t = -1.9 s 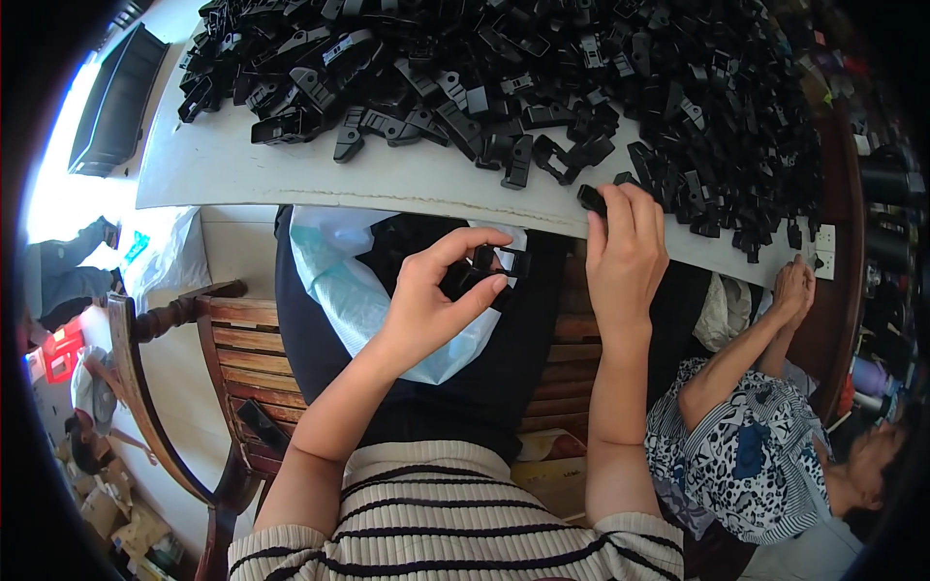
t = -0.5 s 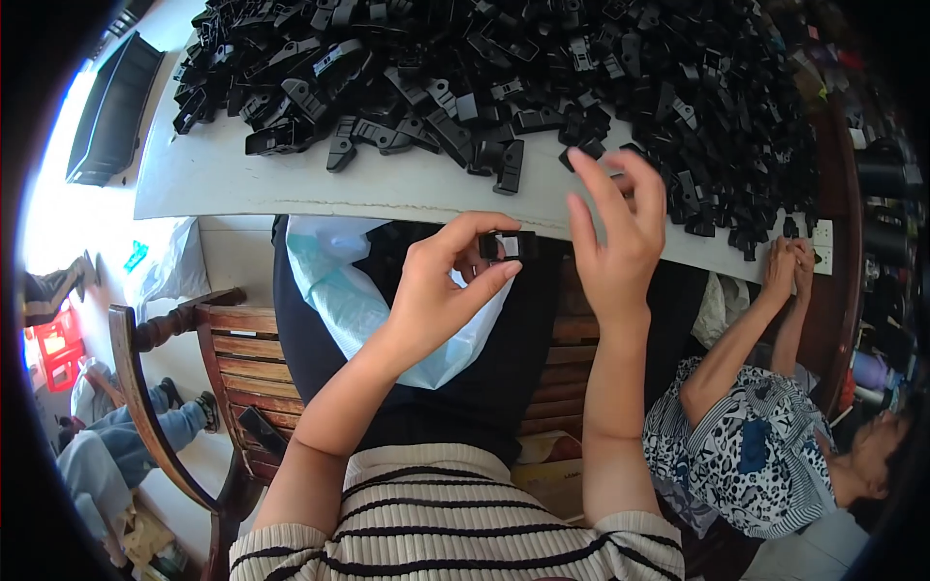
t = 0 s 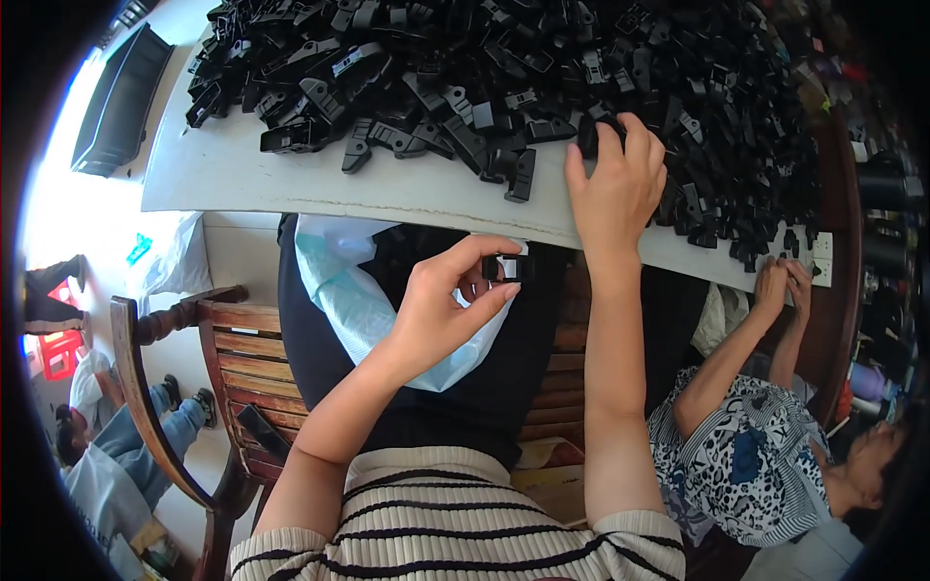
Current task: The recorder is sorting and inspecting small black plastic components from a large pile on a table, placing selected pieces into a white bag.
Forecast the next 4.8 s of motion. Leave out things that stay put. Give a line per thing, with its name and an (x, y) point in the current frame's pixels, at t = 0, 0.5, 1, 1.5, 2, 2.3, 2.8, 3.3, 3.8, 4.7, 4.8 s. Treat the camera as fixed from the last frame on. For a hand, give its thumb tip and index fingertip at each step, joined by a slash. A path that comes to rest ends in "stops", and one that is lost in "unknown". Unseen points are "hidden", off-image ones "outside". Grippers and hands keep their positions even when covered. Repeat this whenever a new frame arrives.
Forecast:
black plastic buckle frame: (509, 269) (500, 265) (503, 285) (515, 283) (540, 250) (530, 258) (517, 252) (514, 297) (537, 304) (531, 313) (533, 318)
small black plastic insert: (589, 137) (590, 163) hidden hidden hidden hidden hidden hidden hidden hidden hidden
small black plastic insert: hidden hidden (616, 141) (616, 141) (616, 141) (613, 138) (549, 248) hidden hidden hidden hidden
left hand: (510, 291)/(513, 250) (503, 291)/(512, 249) (513, 308)/(517, 258) (507, 287)/(514, 267) (543, 264)/(551, 225) (538, 277)/(541, 242) (533, 282)/(539, 234) (529, 320)/(549, 264) (546, 330)/(549, 287) (544, 339)/(550, 297) (543, 334)/(551, 294)
right hand: (577, 150)/(600, 127) (587, 180)/(594, 149) (518, 283)/(527, 276) (556, 255)/(584, 227) (578, 218)/(592, 199) (625, 150)/(629, 125) (569, 262)/(575, 229) (537, 310)/(538, 290) (545, 321)/(562, 294) (540, 331)/(560, 309) (540, 327)/(567, 290)

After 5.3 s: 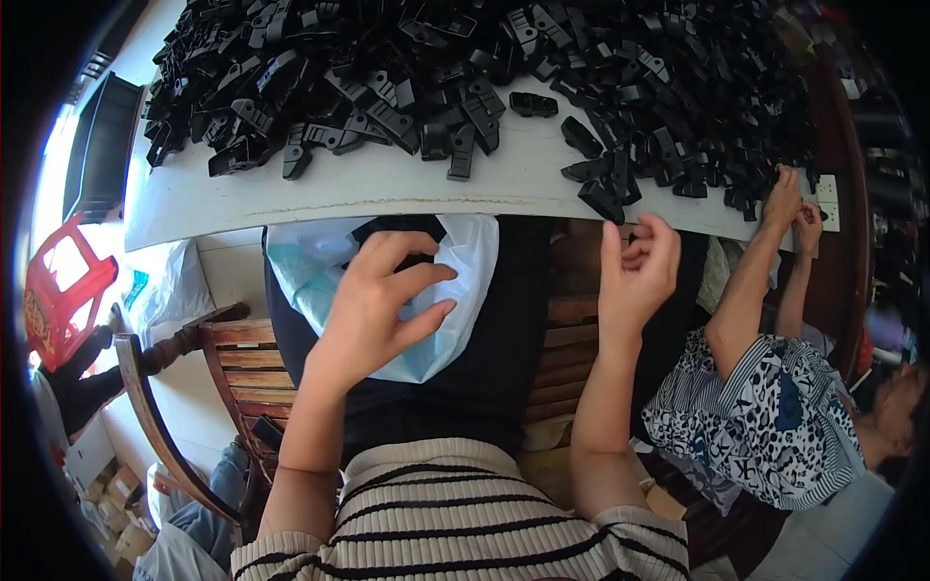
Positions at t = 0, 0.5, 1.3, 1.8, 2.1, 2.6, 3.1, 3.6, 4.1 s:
black plastic buckle frame: hidden (464, 224) (472, 268) (476, 285) (468, 263) hidden hidden hidden hidden
black plastic buckle frame: (461, 153) (461, 153) (461, 153) (461, 153) (461, 153) (461, 153) (482, 199) (481, 261) (470, 268)
small black plastic insert: hidden hidden hidden hidden hidden (598, 171) (520, 208) (520, 250) (530, 279)
black plastic buckle frame: hidden hidden hidden (436, 137) (436, 137) (436, 137) (436, 201) (438, 276) (433, 282)
left hand: (448, 298)/(454, 271) (481, 239)/(490, 225) (471, 296)/(491, 246) (483, 305)/(498, 231) (472, 274)/(485, 240) (453, 216)/(479, 175) (487, 246)/(485, 226) (500, 289)/(488, 237) (490, 294)/(491, 246)
right hand: (607, 227)/(631, 216) (568, 214)/(575, 187) (492, 281)/(501, 261) (487, 303)/(494, 260) (541, 220)/(550, 190) (584, 179)/(607, 160) (514, 224)/(524, 195) (511, 261)/(520, 226) (486, 290)/(495, 250)

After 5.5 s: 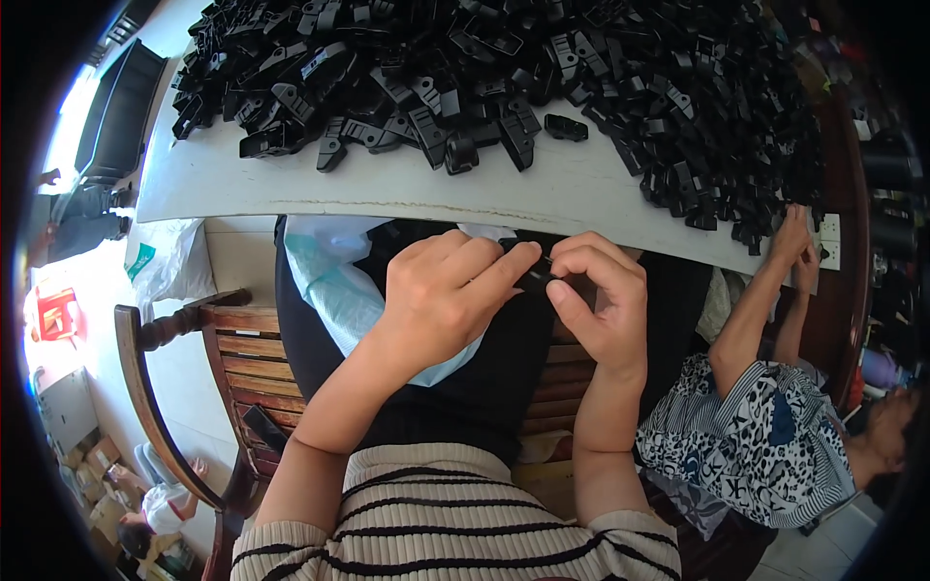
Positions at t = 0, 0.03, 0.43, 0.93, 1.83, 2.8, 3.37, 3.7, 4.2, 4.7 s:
black plastic buckle frame: hidden hidden hidden (470, 300) (453, 292) hidden hidden hidden hidden hidden
small black plastic insert: (565, 128) (565, 128) (565, 128) (565, 128) (484, 291) hidden hidden hidden hidden hidden
small black plastic insert: hidden hidden hidden hidden hidden (642, 90) (573, 158) (566, 167) (532, 251) hidden
left hand: (509, 283)/(532, 249) (507, 286)/(530, 252) (507, 313)/(515, 283) (472, 317)/(482, 279) (471, 309)/(472, 263) (507, 280)/(510, 236) (514, 283)/(520, 242) (507, 279)/(511, 240) (504, 277)/(510, 234) (513, 288)/(525, 242)
right hand: (550, 284)/(559, 274) (548, 286)/(558, 276) (535, 298)/(541, 295) (607, 171)/(619, 152) (475, 307)/(482, 280) (630, 78)/(654, 60) (577, 182)/(584, 158) (583, 188)/(568, 157) (539, 264)/(538, 235) (536, 282)/(534, 258)

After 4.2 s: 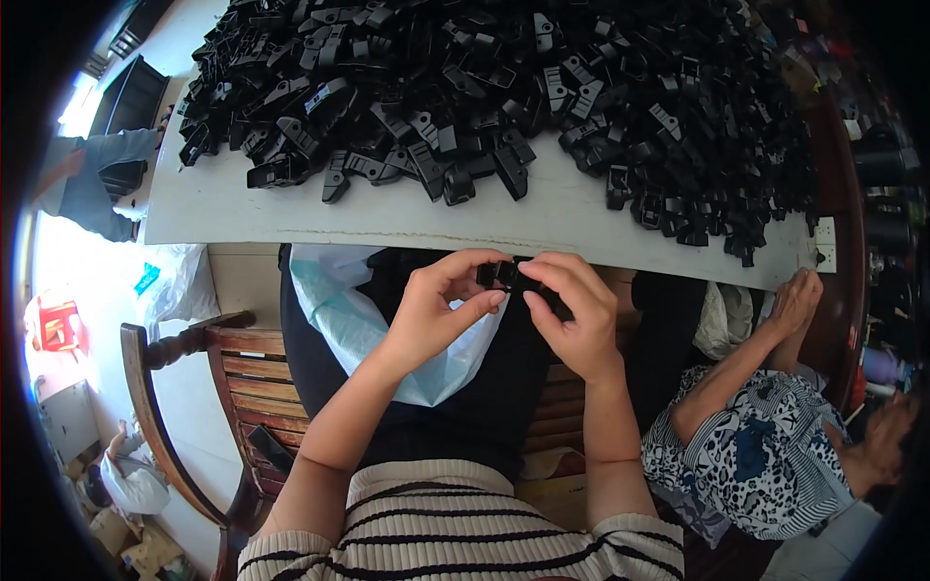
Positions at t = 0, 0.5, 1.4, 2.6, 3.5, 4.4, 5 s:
black plastic buckle frame: (511, 173) (511, 173) (529, 229) (474, 275) hidden hidden hidden
small black plastic insert: hidden hidden (604, 199) (514, 262) hidden hidden hidden
black plastic buckle frame: hidden hidden hidden hidden (536, 203) (499, 247) (485, 293)
small black plastic insert: hidden hidden hidden hidden (627, 178) (572, 198) (513, 296)
black plastic buckle frame: hidden hidden hidden hidden hidden (464, 310) (449, 350)
left hand: (500, 301)/(504, 260) (508, 312)/(518, 267) (564, 231)/(561, 190) (504, 282)/(507, 239) (552, 201)/(553, 182) (491, 275)/(485, 232) (490, 312)/(498, 276)
right hand: (532, 288)/(530, 261) (531, 306)/(527, 283) (595, 210)/(618, 177) (531, 275)/(529, 245) (614, 168)/(616, 156) (555, 214)/(563, 177) (500, 305)/(510, 278)

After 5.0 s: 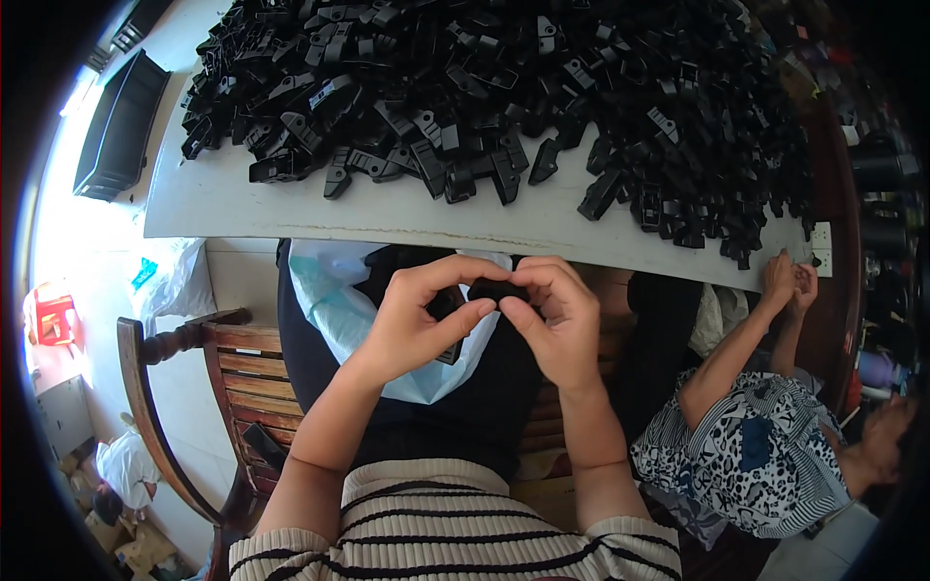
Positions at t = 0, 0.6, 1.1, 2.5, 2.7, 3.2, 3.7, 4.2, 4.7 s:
black plastic buckle frame: (448, 346) (499, 290) (539, 247) hidden hidden hidden hidden hidden hidden
black plastic buckle frame: hidden (584, 202) (574, 202) (574, 202) (568, 200) (547, 251) (525, 261) (527, 270) hidden
small black plastic insert: hidden hidden hidden hidden hidden (613, 187) (549, 252) (548, 269) hidden
tapered black plastic piece: (543, 161) (543, 161) (543, 161) (543, 161) (543, 161) (543, 161) (543, 161) (543, 161) (547, 196)
left hand: (488, 309)/(496, 274) (542, 273)/(567, 215) (532, 263)/(546, 227) (552, 243)/(559, 229) (568, 244)/(574, 220) (538, 272)/(541, 236) (525, 283)/(527, 243) (530, 283)/(539, 244) (513, 272)/(506, 239)
right hand: (498, 302)/(508, 276) (612, 217)/(610, 187) (607, 166)/(593, 137) (627, 207)/(625, 202) (629, 136)/(633, 121) (603, 201)/(615, 171) (545, 282)/(554, 256) (547, 278)/(550, 251) (548, 216)/(554, 196)

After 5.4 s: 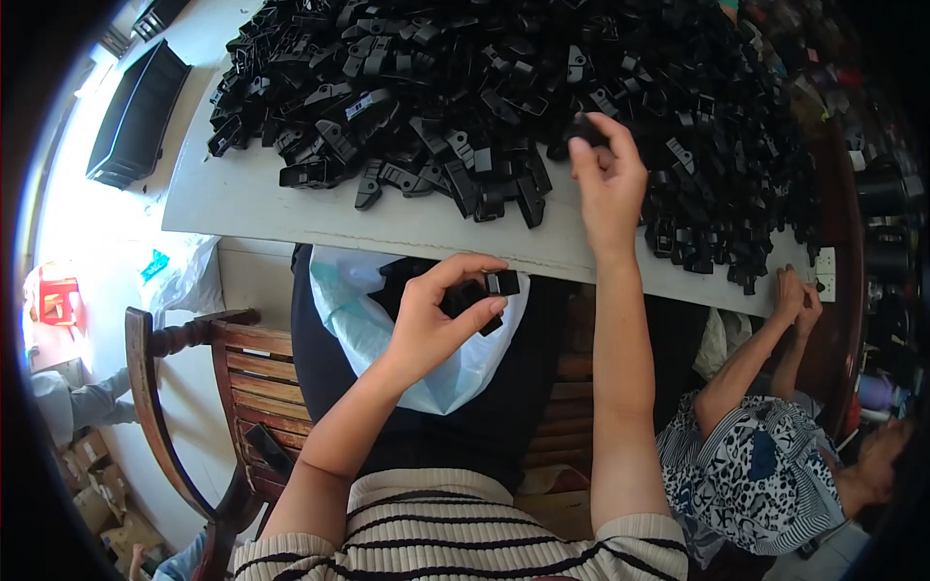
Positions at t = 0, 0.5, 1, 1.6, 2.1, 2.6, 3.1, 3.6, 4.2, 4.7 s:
black plastic buckle frame: (498, 283) (495, 287) (492, 310) (484, 320) hidden hidden hidden hidden hidden hidden
small black plastic insert: (586, 131) (522, 288) (521, 307) hidden hidden hidden hidden hidden hidden hidden
small black plastic insert: hidden hidden hidden hidden (535, 153) (566, 258) (498, 271) (508, 286) (519, 293) (516, 293)
black plastic buckle frame: hidden hidden hidden hidden hidden (485, 226) (458, 217) stops
black plastic buckle frame: hidden hidden hidden hidden hidden hidden (486, 256) (502, 268) (503, 293) (488, 293)
left hand: (500, 305)/(500, 268) (500, 308)/(504, 260) (505, 333)/(503, 286) (485, 340)/(498, 303) (491, 242)/(495, 197) (480, 263)/(477, 253) (473, 277)/(481, 251) (479, 300)/(485, 271) (493, 308)/(508, 267) (481, 306)/(484, 266)
right hand: (574, 143)/(578, 116) (532, 271)/(526, 271) (526, 290)/(528, 290) (505, 297)/(515, 284) (541, 160)/(538, 143) (580, 258)/(578, 243) (513, 254)/(517, 249) (524, 267)/(531, 264) (535, 280)/(543, 277) (494, 297)/(513, 279)

